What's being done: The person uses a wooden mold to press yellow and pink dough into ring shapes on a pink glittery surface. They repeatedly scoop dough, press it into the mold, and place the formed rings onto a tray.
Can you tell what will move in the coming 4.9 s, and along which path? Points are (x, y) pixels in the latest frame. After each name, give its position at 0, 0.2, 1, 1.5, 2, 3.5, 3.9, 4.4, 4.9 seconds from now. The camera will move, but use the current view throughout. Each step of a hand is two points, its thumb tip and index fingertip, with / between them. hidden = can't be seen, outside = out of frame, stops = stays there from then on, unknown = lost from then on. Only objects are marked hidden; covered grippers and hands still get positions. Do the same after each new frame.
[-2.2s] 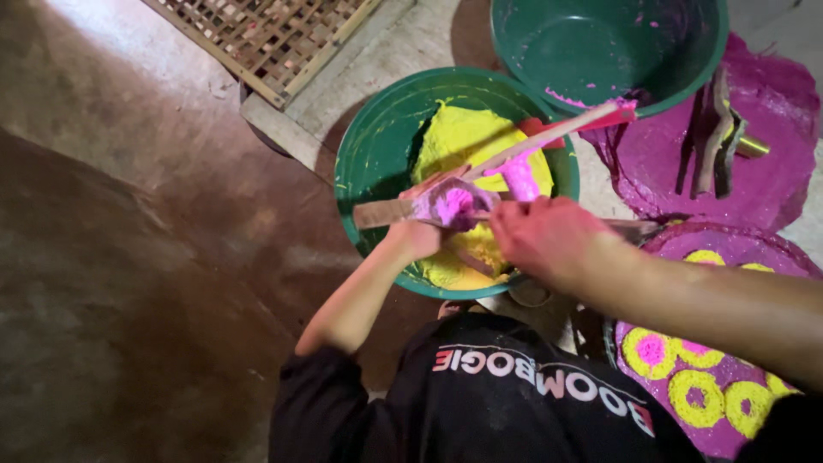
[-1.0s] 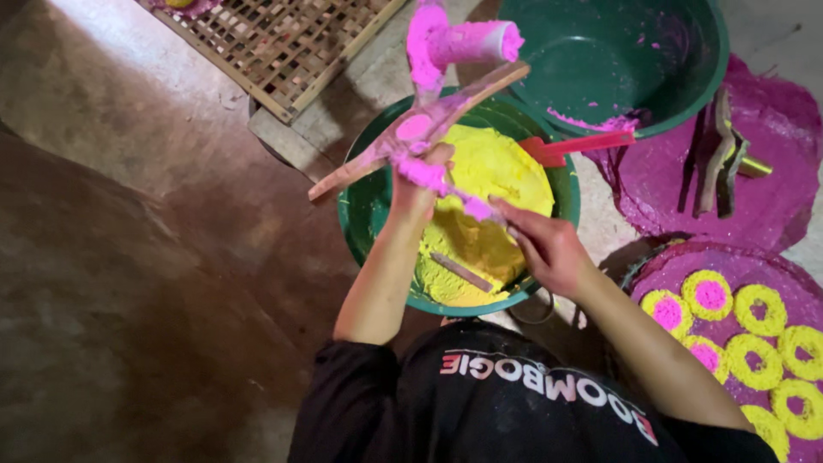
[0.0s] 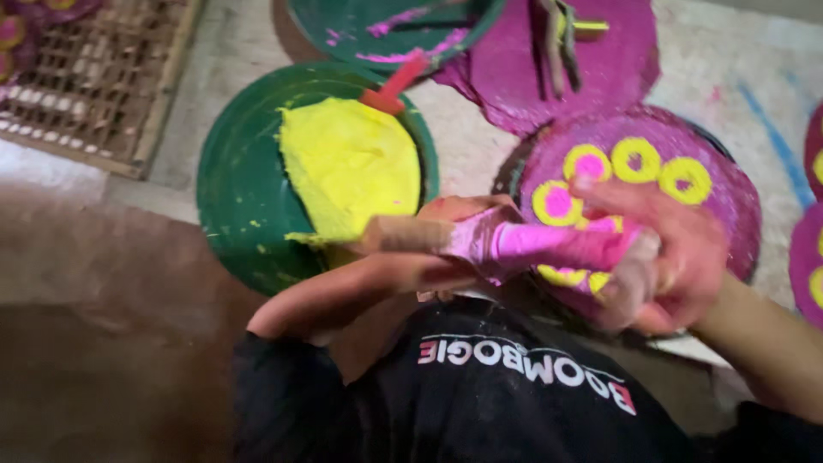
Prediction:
wooden dough press with pink dough: (514, 244) (577, 279) (802, 186) (740, 170) (651, 183) (602, 183) (624, 198) (635, 206) (682, 216)
round dark plastic tray: (630, 212) (630, 212) (619, 197) (624, 203) (633, 202) (630, 183) stops
pink mat with dough rings: (639, 206) (639, 206) (629, 191) (631, 199) (641, 199) (636, 180) stops
left hand: (508, 273)/(511, 237) (559, 290)/(571, 263) (536, 264)/(502, 225) (521, 148)/(535, 121) (531, 107)/(557, 91) (512, 96)/(543, 89) (534, 106)/(562, 92) (563, 111)/(586, 113) (603, 117)/(630, 111)
right hand: (594, 285)/(622, 251) (623, 304)/(641, 298) (721, 286)/(736, 234) (751, 261)/(711, 215) (734, 236)/(644, 233) (673, 210)/(639, 238) (699, 235)/(654, 266) (695, 248)/(659, 275) (748, 260)/(696, 288)

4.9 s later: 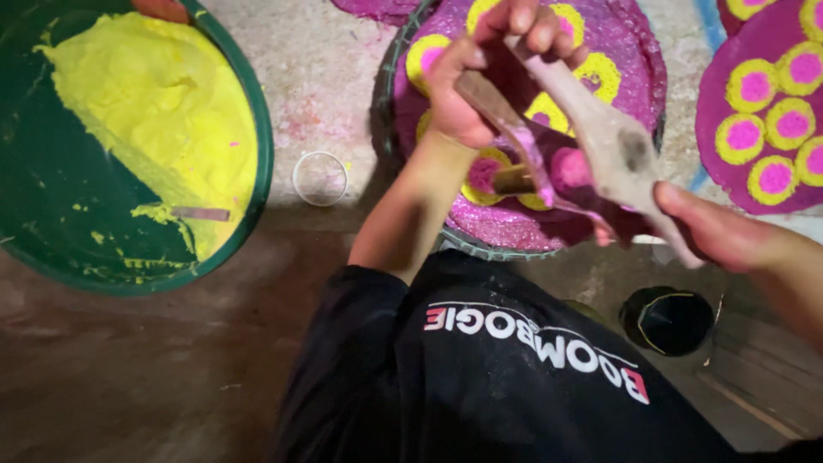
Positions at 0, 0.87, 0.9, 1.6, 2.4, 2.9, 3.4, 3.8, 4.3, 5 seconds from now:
wooden dough press with pink dough: (585, 161) (614, 140) (617, 135) (593, 97) (667, 134) (668, 76) (643, 71) (500, 5) (295, 58) (291, 89)
left hand: (478, 57)/(509, 44) (528, 4)/(549, 13) outside/(548, 9) outside (604, 4)/(616, 24) outside outside (304, 54)/(335, 17) (303, 251)/(318, 246) (390, 167)/(380, 147)
right hand: (652, 189)/(605, 220) (668, 169)/(625, 202) (676, 164)/(630, 196) (641, 127)/(620, 156) (704, 171)/(676, 208) (714, 112)/(675, 159) (680, 103)/(665, 131) (541, 81)/(516, 101) (301, 86)/(287, 108) (606, 138)/(613, 128)

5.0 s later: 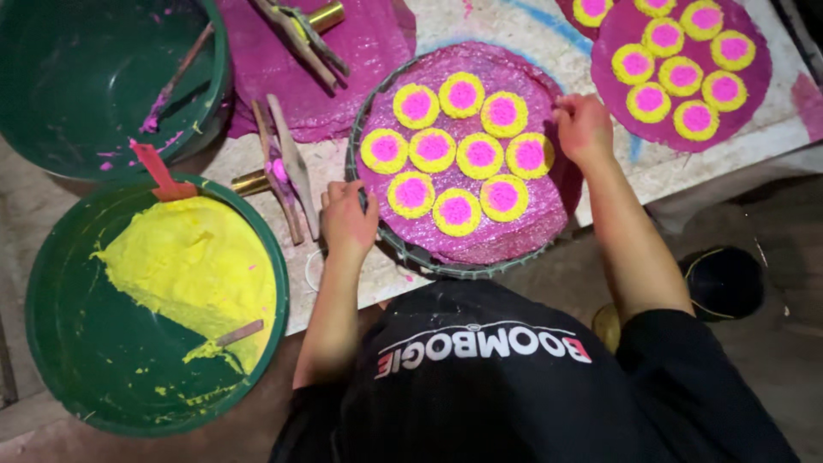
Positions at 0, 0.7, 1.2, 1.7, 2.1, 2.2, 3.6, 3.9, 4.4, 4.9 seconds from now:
round dark plastic tray: (463, 162) (463, 162) (463, 162) (463, 162) (463, 162) (463, 162) (463, 162) (463, 162) (463, 162) (493, 171)
pink mat with dough rings: (469, 154) (469, 154) (469, 154) (469, 154) (468, 168) (468, 162) (471, 135) (481, 107) (579, 36) (563, 17)
dark pink glittery mat: hidden hidden hidden hidden hidden hidden (535, 201) (535, 201) (535, 201) (526, 152)
left hand: (373, 195)/(360, 183) (374, 191)/(366, 178) (373, 177)/(362, 170) (374, 174)/(365, 168) (369, 168)/(359, 166) (369, 167)/(358, 163) (380, 126)/(376, 124) (390, 65)/(387, 68) (509, 21)/(499, 15) (366, 216)/(360, 225)
right hand: (554, 113)/(557, 103) (544, 124)/(546, 111) (555, 118)/(557, 111) (561, 125)/(567, 118) (551, 123)/(556, 121) (550, 120)/(554, 119) (566, 79)/(566, 84) (603, 17)/(604, 22) outside (573, 163)/(567, 149)

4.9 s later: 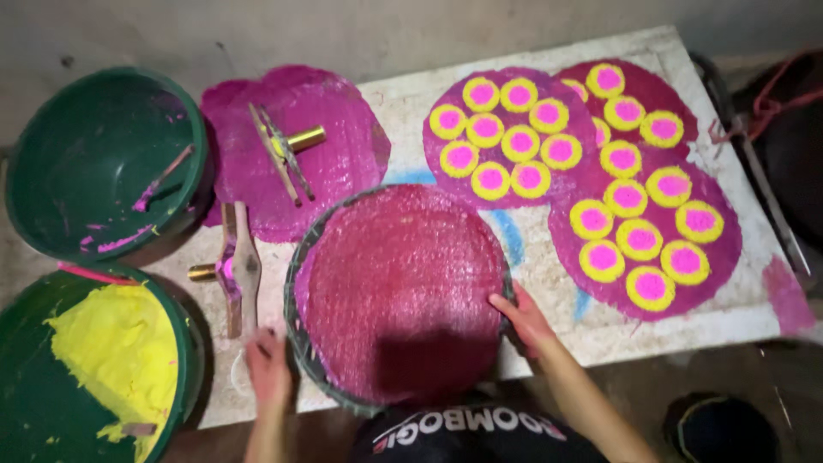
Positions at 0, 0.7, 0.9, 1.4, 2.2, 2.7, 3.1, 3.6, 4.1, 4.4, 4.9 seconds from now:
wooden dough press with yellow dough: (282, 150) (282, 150) (282, 150) (282, 150) (258, 176) (321, 193) (300, 320) outside outside outside outside
wooden spatula with yellow dough: (138, 428) (138, 428) (138, 428) (138, 428) (138, 428) (138, 428) (138, 428) (138, 428) (138, 428) (138, 428) (96, 431)
round dark plastic tray: (399, 298) (496, 219) (464, 232) (388, 282) (323, 326) stops
dark pink glittery mat: (404, 296) (488, 224) (463, 235) (386, 283) (333, 322) stops
thin white ring mold: (248, 373) (248, 373) (248, 373) (248, 373) (248, 373) (258, 361) (272, 361) (269, 378) stops
left hand: (284, 325)/(281, 333) (388, 310)/(376, 287) (365, 288)/(360, 278) (328, 311)/(314, 295) (231, 403)/(219, 390) (239, 356)/(237, 352) (279, 353)/(251, 319) outside outside outside outside
right hand: (495, 292)/(495, 275) (603, 283)/(611, 255) (551, 288)/(566, 258) (492, 297)/(501, 277) (275, 202)/(273, 168) (338, 247)/(338, 217) (354, 367)/(351, 336) outside outside outside (125, 440)/(133, 424)

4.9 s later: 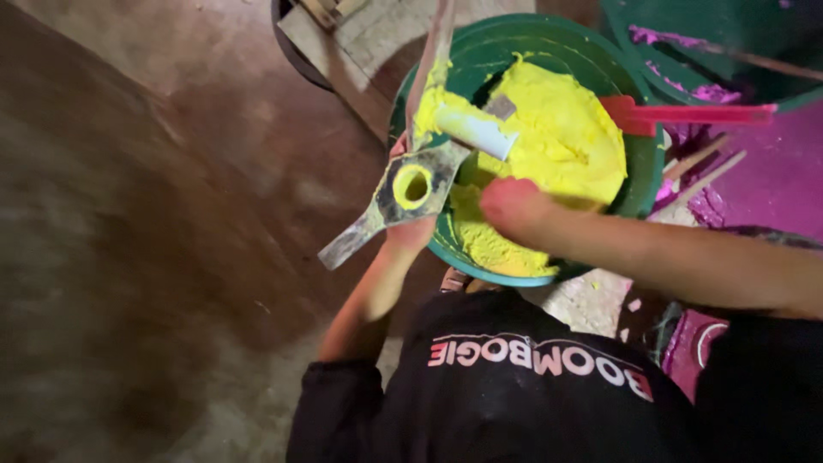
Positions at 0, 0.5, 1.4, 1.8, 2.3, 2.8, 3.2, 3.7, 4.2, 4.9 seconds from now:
wooden dough press with yellow dough: (418, 167) (410, 166) (449, 156) (483, 178) (480, 180) (483, 177) (462, 137) (464, 116) (437, 88) (709, 402)
wooden spatula with yellow dough: (486, 186) (527, 121) (592, 240) (513, 193) (507, 194) (505, 187) (497, 107) (519, 157) (532, 177) (532, 177)
left hand: (451, 171)/(421, 132) (439, 168)/(406, 134) (467, 166)/(447, 121) (514, 206)/(509, 156) (504, 208)/(501, 144) (495, 190)/(498, 125) (467, 150)/(450, 108) (463, 125)/(457, 78) (458, 145)/(460, 126) (699, 404)/(723, 387)
right hand: (491, 213)/(497, 207) (554, 141)/(534, 127) (650, 256)/(613, 233) (544, 198)/(562, 194) (547, 222)/(540, 201) (547, 215)/(539, 192) (553, 174)/(536, 126) (540, 183)/(535, 161) (548, 192)/(561, 138) outside

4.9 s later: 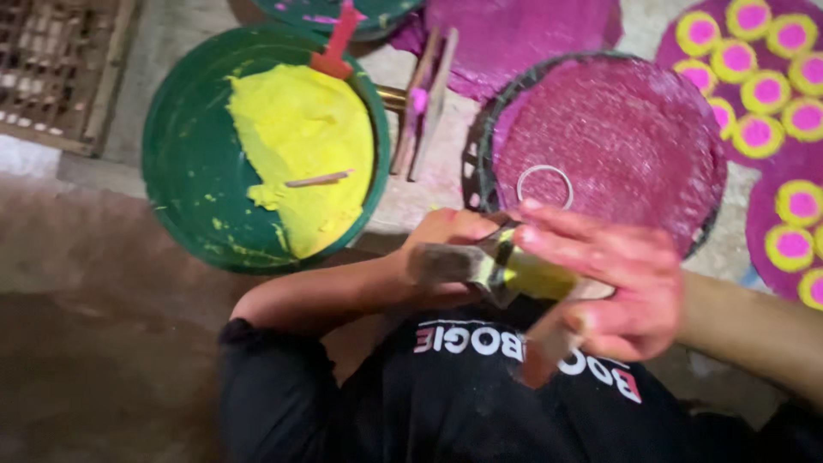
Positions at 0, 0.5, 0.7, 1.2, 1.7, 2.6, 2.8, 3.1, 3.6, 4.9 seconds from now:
wooden dough press with yellow dough: (521, 273) (631, 171) (617, 187) (584, 147) (573, 146) (688, 138) (729, 154) (788, 163) (645, 140) (570, 113)
thin white ring mold: (545, 189) (545, 189) (545, 189) (545, 189) (545, 189) (545, 189) (551, 185) (570, 153) (564, 112) (564, 112)
left hand: (507, 285)/(519, 256) (546, 178)/(611, 113) (509, 88)/(579, 29) (476, 59)/(495, 62) (480, 66)/(497, 70) (558, 143)/(562, 103) (544, 213)/(557, 137) (560, 188)/(565, 107) (562, 53)/(612, 31) (494, 26)/(506, 50)
right hand: (570, 310)/(589, 292) (731, 212)/(641, 198) (697, 211)/(627, 231) (641, 161)/(632, 213) (622, 163)/(628, 200) (760, 172)/(715, 196) (815, 201)/(719, 215) outside/(731, 209) (702, 190)/(660, 224) (611, 130)/(617, 167)

